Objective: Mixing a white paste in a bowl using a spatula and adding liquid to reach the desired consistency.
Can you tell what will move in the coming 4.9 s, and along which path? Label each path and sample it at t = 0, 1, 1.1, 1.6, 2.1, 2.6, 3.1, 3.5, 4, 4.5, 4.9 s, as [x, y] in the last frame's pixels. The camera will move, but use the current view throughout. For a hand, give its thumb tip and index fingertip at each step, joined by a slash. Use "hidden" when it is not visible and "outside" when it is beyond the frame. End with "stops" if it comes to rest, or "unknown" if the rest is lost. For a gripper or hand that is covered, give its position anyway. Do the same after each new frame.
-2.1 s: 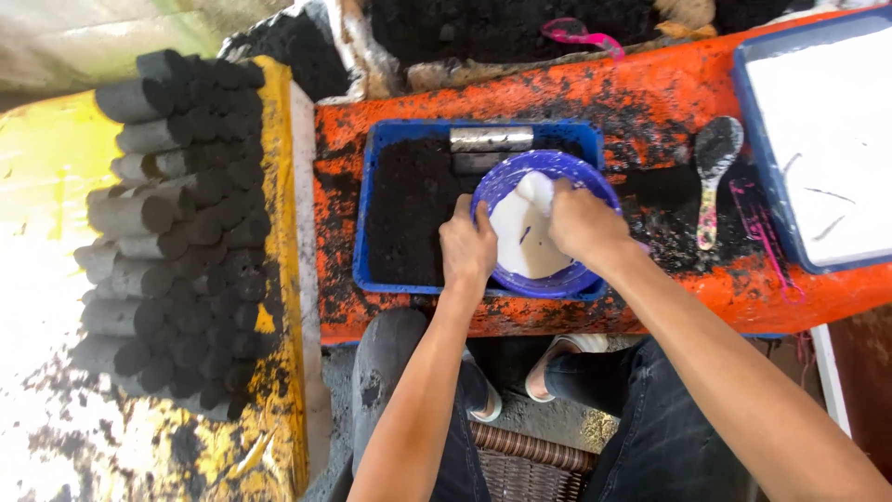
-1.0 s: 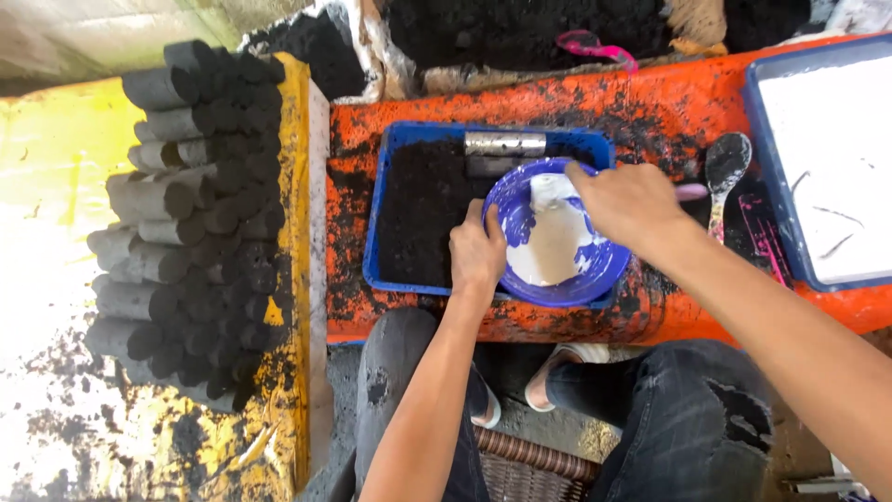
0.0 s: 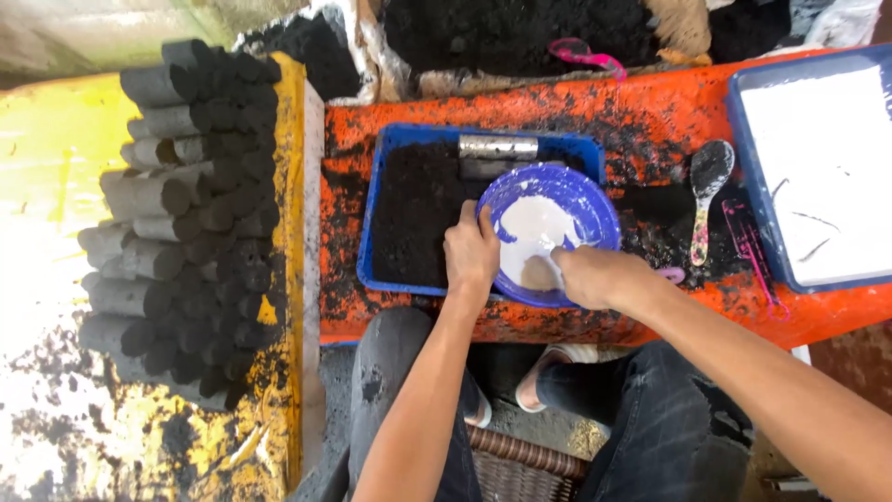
light purple plastic spatula: [606, 269] [592, 236] [577, 264] [611, 227] [573, 229] [561, 254] [596, 193] [602, 241] [623, 264] [578, 220] [555, 229]
right hand: [574, 279]/[565, 266] [572, 254]/[568, 233] [549, 274]/[548, 260] [587, 205]/[591, 209] [548, 222]/[555, 210] [537, 258]/[531, 255] [580, 191]/[562, 173] [584, 253]/[576, 231] [589, 269]/[591, 271] [556, 222]/[561, 206] [527, 234]/[529, 224]

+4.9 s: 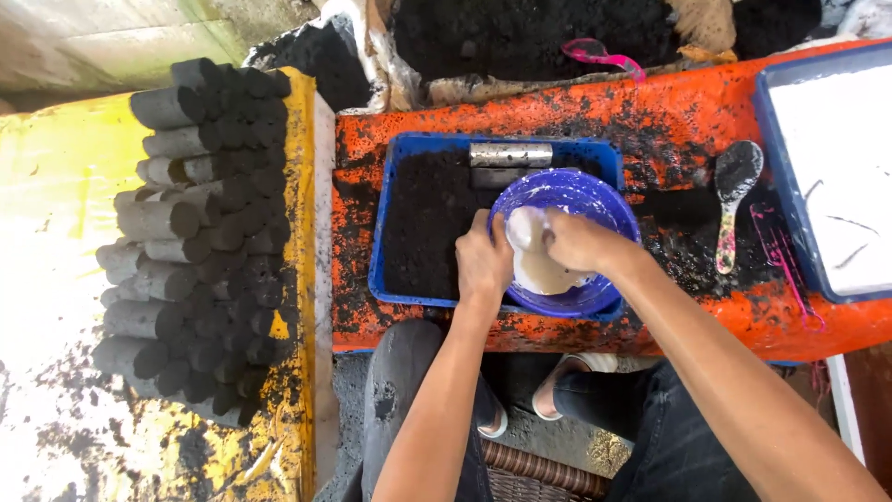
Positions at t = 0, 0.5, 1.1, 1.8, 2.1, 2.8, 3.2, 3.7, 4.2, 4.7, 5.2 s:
light purple plastic spatula: [569, 241] [609, 287] [622, 236] [589, 287] [637, 251] [601, 231] [577, 260] [609, 188] [629, 214] [647, 257] [619, 284]
right hand: [540, 247]/[542, 235] [587, 303]/[581, 296] [589, 239]/[585, 216] [560, 303]/[549, 286] [622, 270]/[606, 248] [583, 222]/[581, 210] [545, 262]/[545, 259] [590, 195]/[566, 180] [611, 228]/[602, 221] [612, 274]/[620, 274] [578, 286]/[585, 287]

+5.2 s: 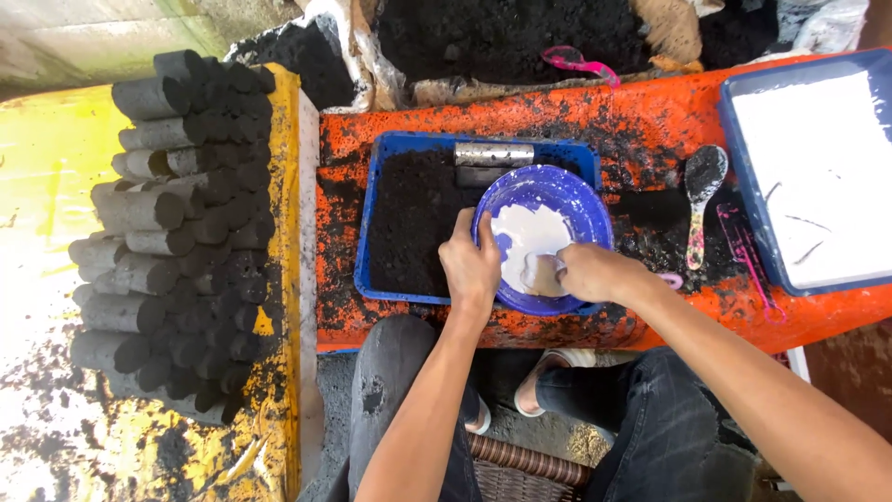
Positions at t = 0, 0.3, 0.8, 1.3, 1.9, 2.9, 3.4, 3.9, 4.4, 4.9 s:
light purple plastic spatula: [599, 276] [543, 263] [619, 226] [562, 237] [568, 271] [595, 274] [545, 262] [600, 266] [607, 241] [578, 294]
right hand: [561, 279]/[567, 280] [514, 258]/[521, 263] [596, 222]/[597, 207] [544, 234]/[549, 217] [548, 267]/[536, 252] [610, 294]/[575, 267] [550, 279]/[542, 279] [617, 286]/[583, 261] [621, 262]/[603, 256] [596, 311]/[569, 278]

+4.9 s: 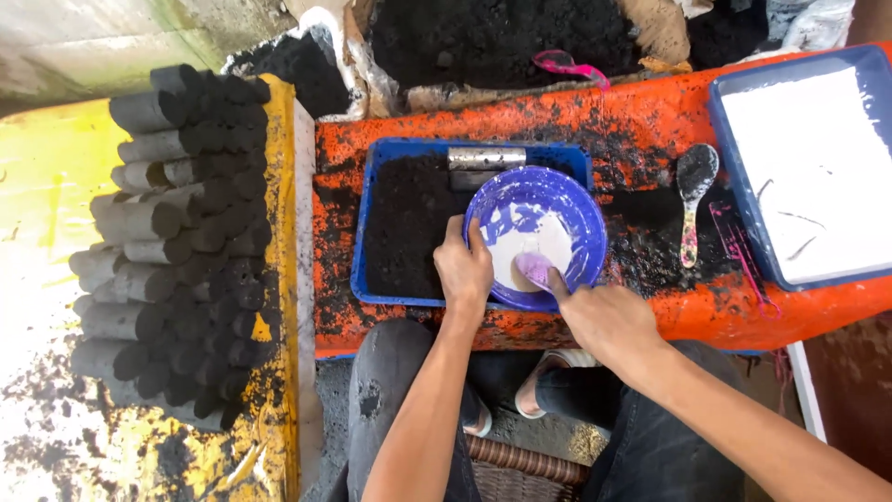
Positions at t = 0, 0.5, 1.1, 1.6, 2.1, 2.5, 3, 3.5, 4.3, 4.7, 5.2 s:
light purple plastic spatula: [569, 294] [569, 232] [596, 276] [554, 227] [561, 212] [631, 237] [657, 232] [667, 221] [625, 220] [621, 227] [616, 220]
right hand: [586, 311]/[560, 279] [583, 247]/[547, 219] [621, 305]/[584, 271] [551, 236]/[535, 215] [558, 218]/[547, 200] [632, 251]/[622, 215] [661, 249]/[651, 206] [655, 223]/[680, 222] [600, 218]/[601, 211] [588, 219]/[593, 207] [584, 219]/[577, 204]

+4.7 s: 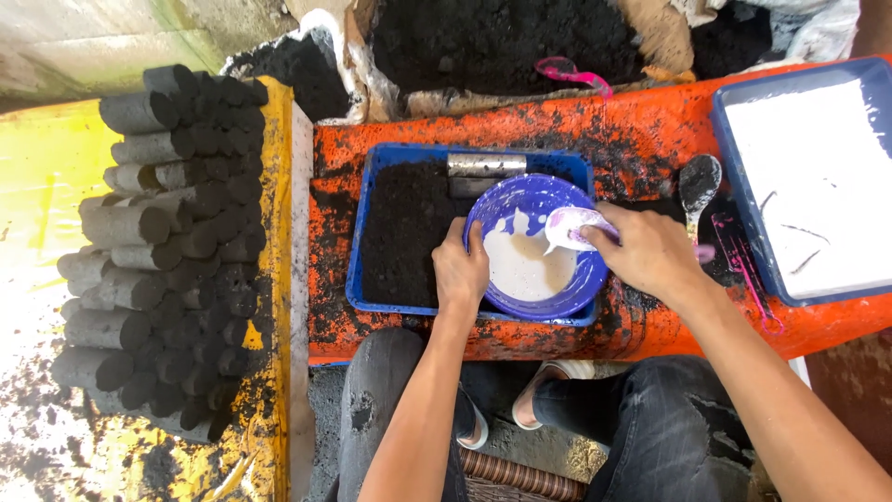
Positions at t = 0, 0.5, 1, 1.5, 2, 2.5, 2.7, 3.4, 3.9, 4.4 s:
right hand: [590, 230]/[594, 218] [585, 229]/[579, 214] [571, 236]/[582, 225] [585, 251]/[577, 221] [566, 237]/[586, 229] [578, 244]/[569, 212] [564, 243]/[567, 215] [559, 235]/[582, 215] [554, 236]/[583, 231] [588, 224]/[581, 224]

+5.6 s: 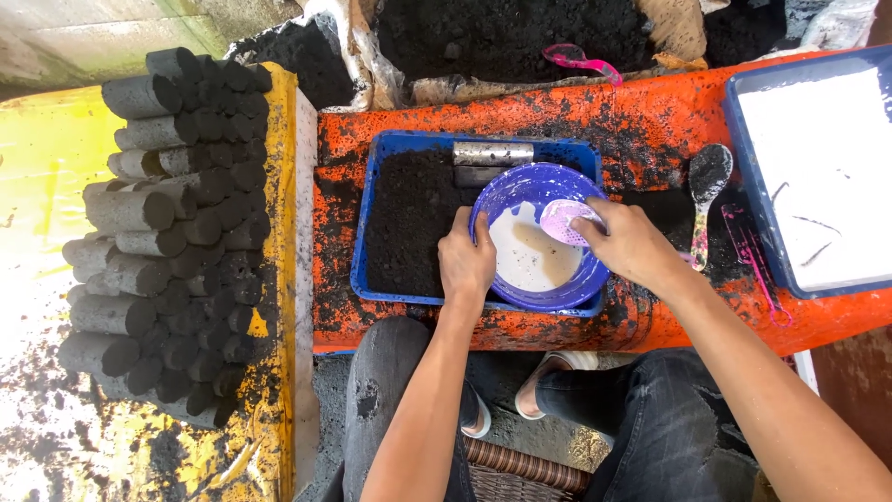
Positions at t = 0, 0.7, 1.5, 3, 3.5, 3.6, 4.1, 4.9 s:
light purple plastic spatula: [613, 237] [625, 238] [602, 225] [567, 254] [623, 245] [621, 240] [584, 234] [627, 230]
right hand: [581, 222]/[580, 224] [558, 228]/[597, 227] [575, 226]/[567, 204] [539, 241]/[544, 239] [590, 235]/[594, 234] [585, 236]/[591, 236] [551, 230]/[560, 231] [597, 237]/[586, 237]

